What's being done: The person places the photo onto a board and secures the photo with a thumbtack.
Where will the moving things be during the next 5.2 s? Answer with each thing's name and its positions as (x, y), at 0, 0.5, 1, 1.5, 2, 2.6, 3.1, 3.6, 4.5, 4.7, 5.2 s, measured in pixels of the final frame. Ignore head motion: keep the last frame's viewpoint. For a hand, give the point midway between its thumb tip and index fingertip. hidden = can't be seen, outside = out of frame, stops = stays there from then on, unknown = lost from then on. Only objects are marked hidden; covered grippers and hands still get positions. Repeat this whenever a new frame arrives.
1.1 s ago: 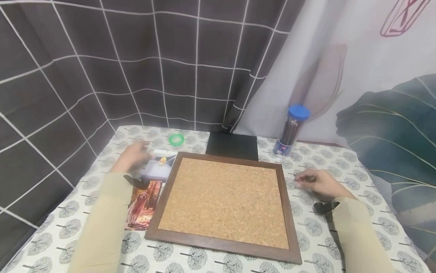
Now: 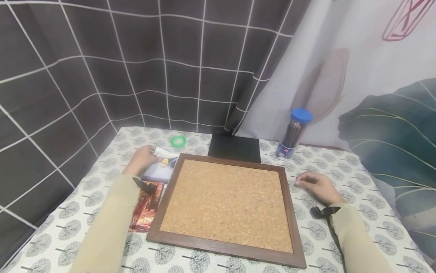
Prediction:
white-bordered photo of a yellow figure: (161, 165) (160, 160) (159, 141) (177, 145) (195, 168) (198, 176) (198, 178) (197, 182) (197, 185) stops
left hand: (160, 155) (156, 140) (148, 124) (166, 129) (190, 148) (196, 156) (197, 158) (196, 164) (197, 167) stops
right hand: (300, 183) (301, 181) (300, 181) (300, 181) (300, 181) (300, 181) (300, 181) (300, 181) (301, 179) (297, 174) (224, 158)

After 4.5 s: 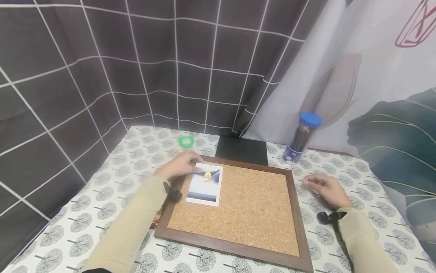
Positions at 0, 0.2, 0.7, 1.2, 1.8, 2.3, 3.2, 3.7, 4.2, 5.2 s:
right hand: (308, 182) (305, 177) (232, 159) (204, 167) (212, 166) stops

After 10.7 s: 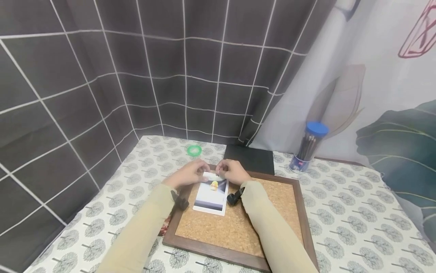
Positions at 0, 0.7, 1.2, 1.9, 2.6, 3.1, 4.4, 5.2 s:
white-bordered photo of a yellow figure: (212, 194) (220, 199) stops
red and orange dog photo: (165, 227) (165, 227) (165, 227) (167, 215) (166, 215) (168, 213) (237, 189) (253, 195)
left hand: (211, 175) (181, 179) (171, 190) (165, 193) (162, 194) (163, 195) (211, 165) (243, 177)
right hand: (220, 172) (264, 176) (315, 188) stops

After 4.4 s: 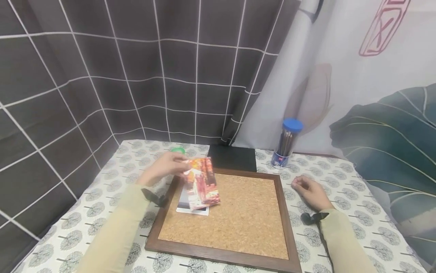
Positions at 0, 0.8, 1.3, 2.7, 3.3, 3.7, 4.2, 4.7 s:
red and orange dog photo: (202, 183) (229, 193) (230, 197) stops
left hand: (193, 165) (226, 176) (226, 179) (225, 180) (228, 183) stops
right hand: (296, 184) (296, 184) (295, 185) (295, 184) (269, 165) (235, 172) (235, 178) (235, 179)

